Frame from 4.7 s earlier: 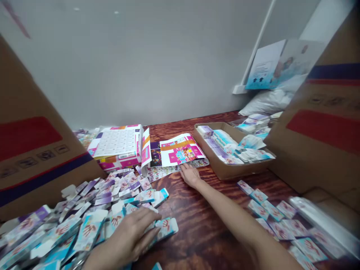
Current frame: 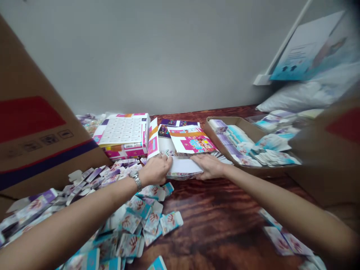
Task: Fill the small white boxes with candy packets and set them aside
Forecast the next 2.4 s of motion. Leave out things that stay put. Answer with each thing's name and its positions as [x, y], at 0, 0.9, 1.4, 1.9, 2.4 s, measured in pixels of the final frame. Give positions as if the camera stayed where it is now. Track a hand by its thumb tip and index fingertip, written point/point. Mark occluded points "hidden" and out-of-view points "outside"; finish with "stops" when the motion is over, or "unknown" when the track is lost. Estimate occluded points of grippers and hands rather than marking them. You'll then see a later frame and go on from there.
stack of long sticker sheets: [183, 167] outside outside outside outside
flattened pink printed carton: [188, 140] [190, 161] stops
right hand: [197, 178]/[191, 162] outside outside outside outside

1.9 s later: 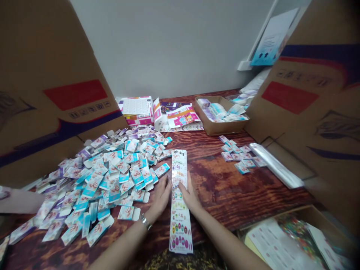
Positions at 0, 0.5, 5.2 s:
stack of long sticker sheets: [180, 201] [178, 198] [179, 167]
left hand: [170, 184]/[168, 175] [179, 175]/[175, 166] [181, 176]/[175, 168]
right hand: [181, 183]/[189, 171] [180, 178]/[185, 168] [176, 132]/[176, 126]

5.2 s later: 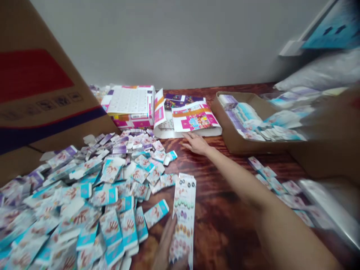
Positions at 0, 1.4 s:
stack of long sticker sheets: [183, 221] outside
left hand: [186, 254]/[177, 219] outside/[153, 240]
right hand: [184, 145]/[184, 134] outside/[184, 243]

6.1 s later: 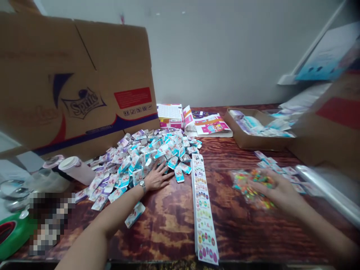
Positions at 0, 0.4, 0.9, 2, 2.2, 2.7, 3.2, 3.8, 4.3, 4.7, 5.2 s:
stack of long sticker sheets: [203, 206] [203, 206] [203, 206] [203, 206] [203, 206] [203, 206] [202, 205] [205, 204] [211, 205] [219, 205] [226, 207]
bunch of colorful candy packets: [254, 187] [198, 180] [158, 219] [160, 212] [158, 213] [152, 215] [140, 215] stops
left hand: [169, 183]/[175, 173] [170, 175]/[175, 167] [146, 213]/[153, 197] [146, 242]/[146, 216] [142, 234]/[145, 213] [138, 231]/[138, 209] [198, 217]/[196, 205] [205, 199]/[202, 192] [206, 201]/[201, 190] [209, 214]/[206, 198] [206, 216]/[207, 201]
right hand: [248, 179]/[252, 175] [196, 176]/[197, 170] [157, 214]/[155, 206] [144, 215]/[139, 203] [146, 220]/[141, 206] [178, 200]/[173, 191] [207, 197]/[207, 188] [204, 192]/[204, 190] [206, 193]/[208, 189] [215, 194]/[216, 190] [220, 198]/[218, 192]

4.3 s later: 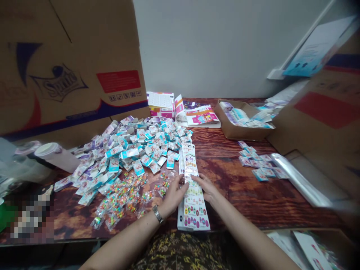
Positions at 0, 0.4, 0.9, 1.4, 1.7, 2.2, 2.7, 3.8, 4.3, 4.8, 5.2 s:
stack of long sticker sheets: [193, 186] [201, 186] [207, 188] [198, 188] stops
single sticker sheet: hidden hidden hidden hidden hidden hidden hidden [184, 190] [179, 173] [176, 188] [170, 195]
left hand: [189, 183]/[186, 174] [191, 194]/[190, 181] [189, 196]/[191, 184] [189, 191]/[182, 178] [189, 190]/[182, 178] [175, 208]/[181, 195] [171, 199]/[171, 183] [174, 195]/[169, 176] [177, 182]/[179, 181] [172, 183]/[178, 179] [165, 196]/[171, 193]
right hand: [190, 176]/[192, 174] [199, 177]/[199, 174] [203, 180]/[202, 176] [204, 185]/[205, 175] [203, 187]/[204, 176] [195, 197]/[193, 180] [191, 188]/[189, 170] [182, 187]/[178, 173] [187, 169]/[180, 168] [178, 185]/[175, 181] [172, 191]/[170, 193]

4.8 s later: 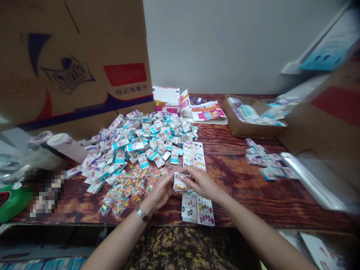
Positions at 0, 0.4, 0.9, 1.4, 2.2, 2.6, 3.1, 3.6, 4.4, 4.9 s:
single sticker sheet: [181, 181] [174, 188] [169, 176] [166, 177] [175, 152] [169, 164] hidden hidden hidden hidden
small white and blue box: hidden hidden hidden hidden [155, 159] [158, 170] [165, 179] [167, 178] [168, 176] [172, 176]
left hand: [177, 176]/[182, 173] [169, 188]/[175, 185] [164, 190]/[170, 182] [162, 189]/[166, 182] [155, 159]/[159, 160] [158, 166]/[162, 169] [165, 169]/[170, 174] [164, 185]/[169, 171] [165, 181]/[171, 167] [168, 183]/[172, 173]
right hand: [183, 178]/[180, 174] [177, 183]/[175, 186] [175, 175]/[171, 172] [170, 183]/[169, 183] [173, 157]/[173, 160] [171, 166]/[171, 169] [172, 176]/[170, 171] [172, 178]/[171, 172] [173, 176]/[169, 172] [173, 175]/[171, 167]

